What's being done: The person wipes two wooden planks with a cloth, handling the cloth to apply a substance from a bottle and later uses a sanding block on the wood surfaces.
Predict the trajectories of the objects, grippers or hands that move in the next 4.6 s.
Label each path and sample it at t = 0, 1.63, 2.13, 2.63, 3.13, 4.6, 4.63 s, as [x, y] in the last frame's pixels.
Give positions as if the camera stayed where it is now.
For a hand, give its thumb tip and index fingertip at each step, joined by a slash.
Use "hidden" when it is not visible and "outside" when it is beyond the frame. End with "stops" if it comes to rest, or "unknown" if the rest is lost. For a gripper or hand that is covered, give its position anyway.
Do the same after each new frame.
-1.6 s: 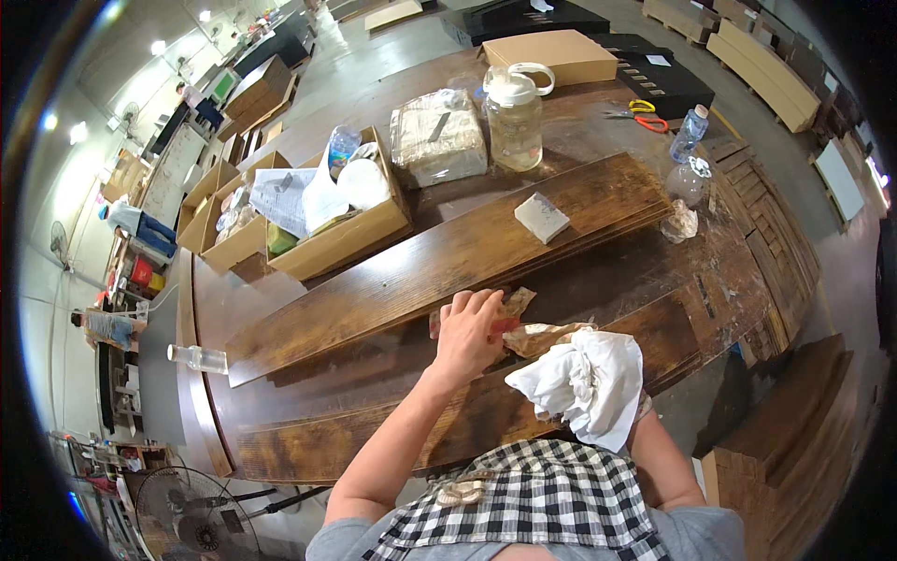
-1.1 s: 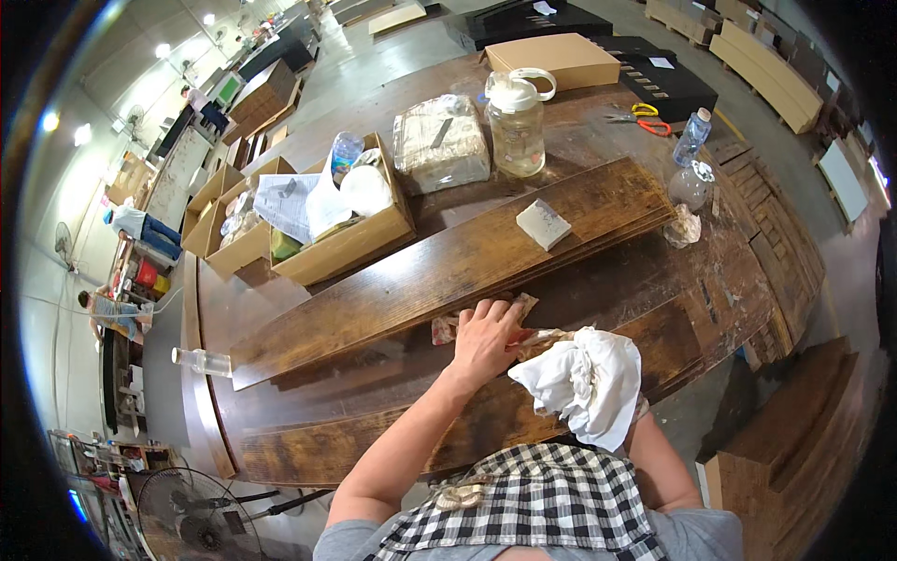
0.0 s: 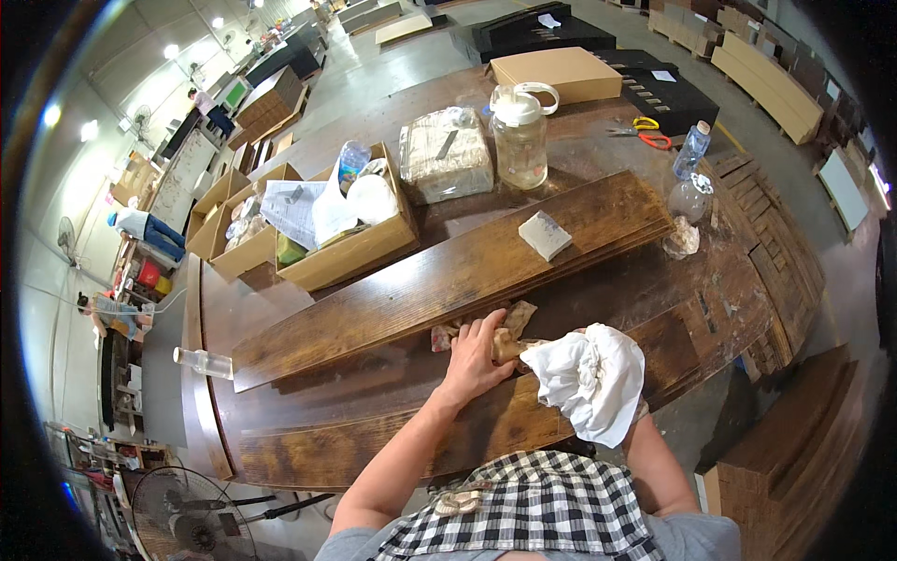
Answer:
white cloth: [591, 379] [536, 90] [523, 125] [523, 113] stops
partly eaten red apple: [500, 344] [467, 342] [469, 351] [455, 341] [440, 402] hidden hidden
left hand: [509, 364]/[499, 310] [474, 353]/[450, 326] [481, 360]/[454, 329] [453, 352]/[440, 323] [376, 397]/[453, 331] outside/[574, 521] outside/[570, 527]
right hand: [598, 331]/[578, 337] [542, 46]/[534, 61] [526, 94]/[525, 73] [512, 192]/[495, 154] [639, 334]/[646, 305] [561, 341]/[555, 320] [561, 341]/[554, 320]

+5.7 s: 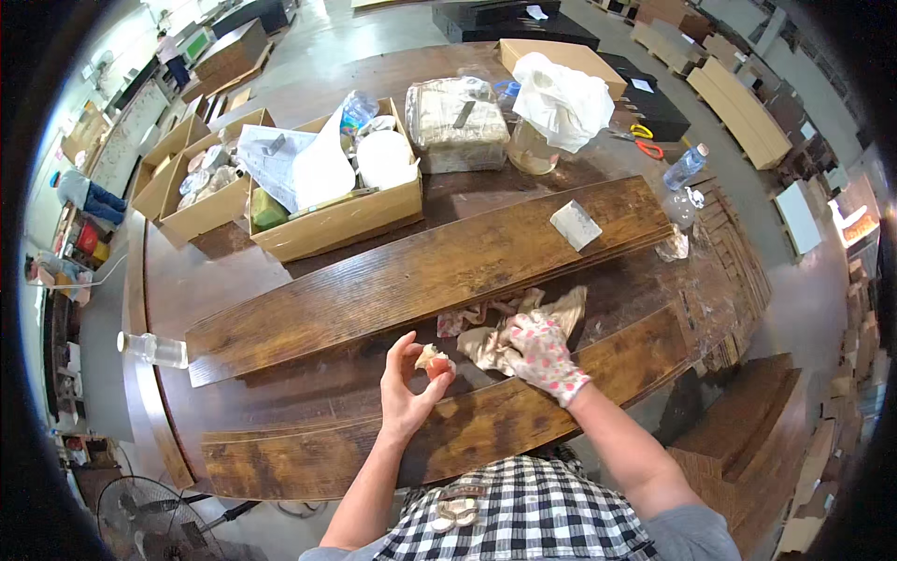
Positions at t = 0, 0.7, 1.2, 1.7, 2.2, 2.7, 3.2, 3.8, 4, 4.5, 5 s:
partly eaten red apple: [433, 362] [429, 364] [418, 357] [478, 355] [506, 339] [523, 339] [562, 341] [540, 337] [541, 337] [548, 338] [549, 335]
gray sanding block: [575, 226] [575, 226] [575, 226] [575, 226] [575, 226] [693, 300] [693, 365] [682, 344] [687, 337] [681, 326] [679, 377]
brown-stained rag: [513, 337] [548, 324] [470, 347] [488, 340] stops
left hand: [452, 377]/[418, 334] [440, 378]/[402, 337] [433, 371]/[395, 330] [485, 364]/[453, 325] [514, 346]/[483, 319] [532, 347]/[504, 314] [565, 345]/[551, 313] [546, 345]/[531, 311] [546, 343]/[529, 310] [550, 345]/[535, 312] [553, 340]/[542, 309]
right hand: [506, 358]/[510, 339] [467, 347]/[461, 319] [470, 348]/[476, 331] [648, 302]/[648, 293] [579, 251]/[590, 211] [698, 310]/[696, 291] [687, 382]/[700, 363] [676, 359]/[685, 336] [682, 357]/[689, 335] [676, 346]/[684, 322] [661, 399]/[683, 378]

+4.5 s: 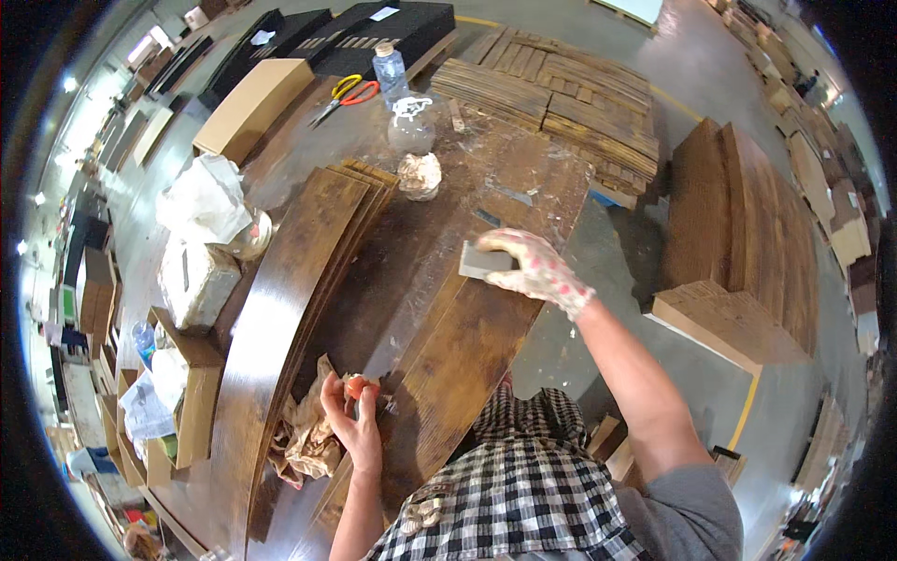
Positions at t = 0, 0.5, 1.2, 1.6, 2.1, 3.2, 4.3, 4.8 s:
partly eaten red apple: [360, 387] [354, 388] [352, 383] [350, 381] [351, 382] [355, 376] [297, 476] [283, 472]
gray sanding block: [484, 261] [530, 311] [530, 311] [577, 296] [518, 359] [528, 325] [424, 487] [429, 472]
left hand: [365, 393]/[333, 376] [359, 391]/[331, 373] [354, 384]/[330, 365] [356, 385]/[329, 366] [355, 387]/[329, 368] [354, 380]/[328, 361] [301, 479]/[274, 466] [287, 472]/[263, 464]
right hand: [497, 283]/[491, 247] [532, 342]/[539, 306] [530, 334]/[542, 301] [600, 300]/[589, 287] [523, 377]/[532, 338] [511, 358]/[529, 320] [443, 488]/[432, 472] [439, 473]/[433, 454]

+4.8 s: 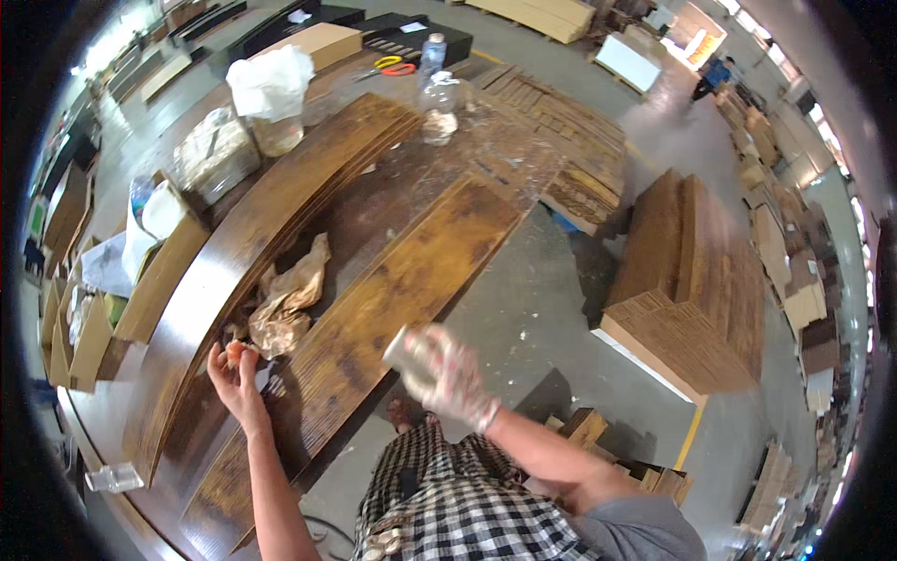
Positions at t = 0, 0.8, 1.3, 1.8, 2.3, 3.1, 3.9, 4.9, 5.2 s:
partly eaten red apple: [238, 355] [181, 439] [179, 461] [176, 463] [177, 466] [173, 474] [176, 462] [169, 474] [176, 474]
gray sanding block: [408, 352] [333, 448] [315, 464] [396, 369] [482, 277] [436, 327] [349, 426] [234, 548] [235, 550]
left hand: [244, 353]/[219, 341] [186, 440]/[163, 430] [182, 462]/[163, 448] [178, 465]/[159, 454] [177, 468]/[157, 458] [174, 475]/[154, 466] [177, 465]/[157, 457] [176, 480]/[153, 462] [183, 480]/[158, 461]
right hand: [413, 368]/[416, 332] [342, 467]/[333, 439] [325, 475]/[317, 450] [394, 383]/[401, 357] [466, 290]/[479, 273] [427, 349]/[440, 311] [348, 448]/[338, 423] [255, 554]/[233, 549] [253, 557]/[231, 555]

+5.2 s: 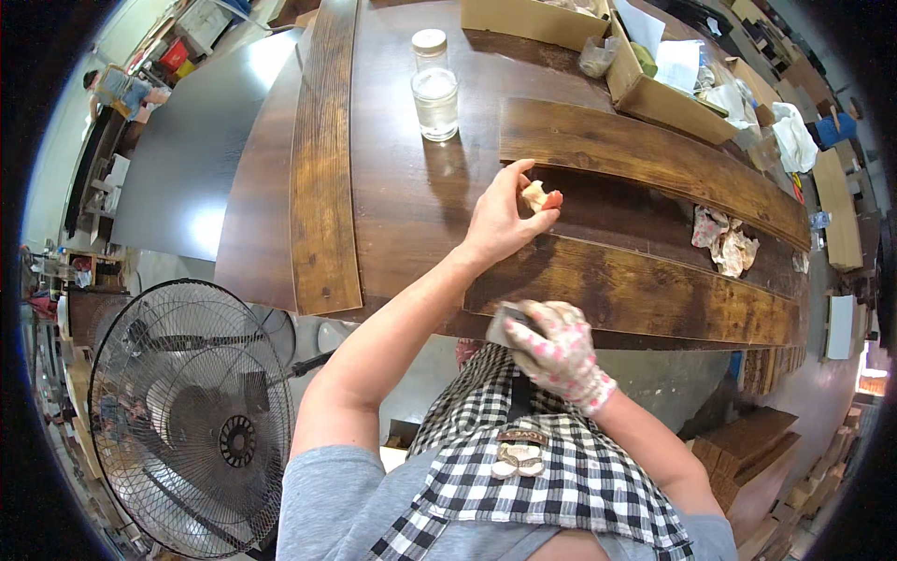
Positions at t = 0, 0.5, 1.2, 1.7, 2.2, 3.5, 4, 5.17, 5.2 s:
partly eaten red apple: [541, 199] [546, 199] [522, 196] [515, 195] [525, 197] [543, 178] [767, 322] hidden hidden
gray sanding block: [507, 324] [482, 324] [668, 347] [663, 342] [556, 338] [767, 336] [743, 317] [752, 286] [755, 284]
left hand: [553, 215]/[528, 165] [554, 215]/[532, 163] [533, 209]/[513, 160] [527, 205]/[507, 159] [532, 207]/[512, 159] [559, 189]/[522, 146] [762, 349]/[765, 255] [843, 439]/[859, 399] [840, 437]/[858, 391]
right hand: [514, 348]/[506, 325] [498, 350]/[491, 323] [646, 358]/[671, 344] [648, 355]/[676, 343] [551, 357]/[580, 329] [761, 340]/[777, 330] [733, 330]/[755, 310] [748, 300]/[761, 279] [749, 297]/[762, 275]

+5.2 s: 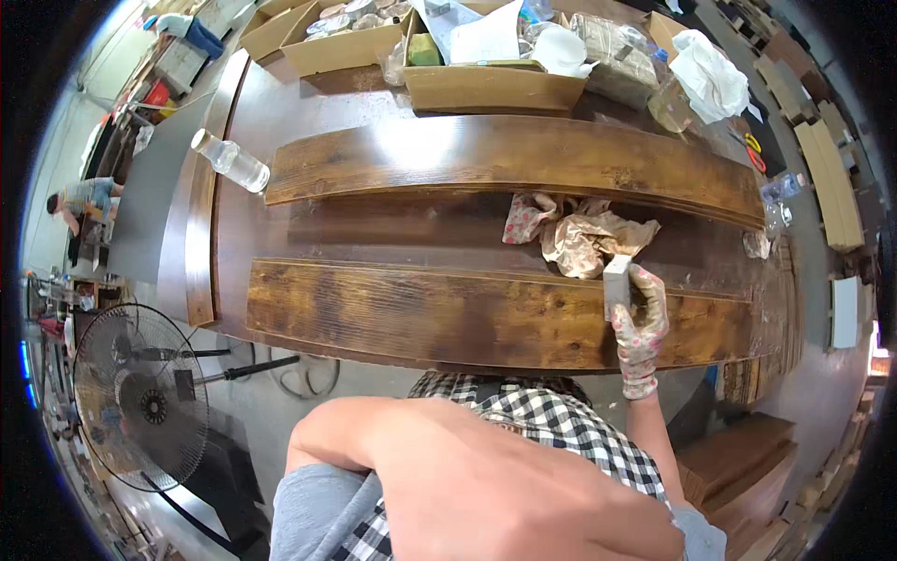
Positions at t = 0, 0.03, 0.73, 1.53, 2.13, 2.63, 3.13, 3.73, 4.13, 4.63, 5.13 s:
partly eaten red apple: hidden hidden [632, 454] [587, 471] [548, 483] [437, 246] hidden hidden hidden [321, 232] [289, 236]
gray sanding block: [617, 286] [619, 282] [588, 252] [585, 257] [542, 261] [407, 210] [286, 262] [259, 327] [253, 317] [418, 199] [395, 275]
left hand: outside outside [568, 495]/[654, 331] outside/[753, 493] [469, 549]/[588, 327] [455, 263]/[424, 220] [489, 234]/[464, 198] [522, 239]/[509, 202] [524, 245]/[509, 203] [338, 232]/[308, 214] [308, 238]/[273, 217]
right hand: [613, 306]/[630, 274] [612, 301]/[629, 269] [590, 275]/[601, 239] [587, 280]/[597, 243] [548, 283]/[547, 243] [424, 234]/[405, 192] [298, 272]/[283, 248] [275, 326]/[254, 311] [264, 314]/[249, 305] [417, 217]/[423, 182] [402, 293]/[402, 260]

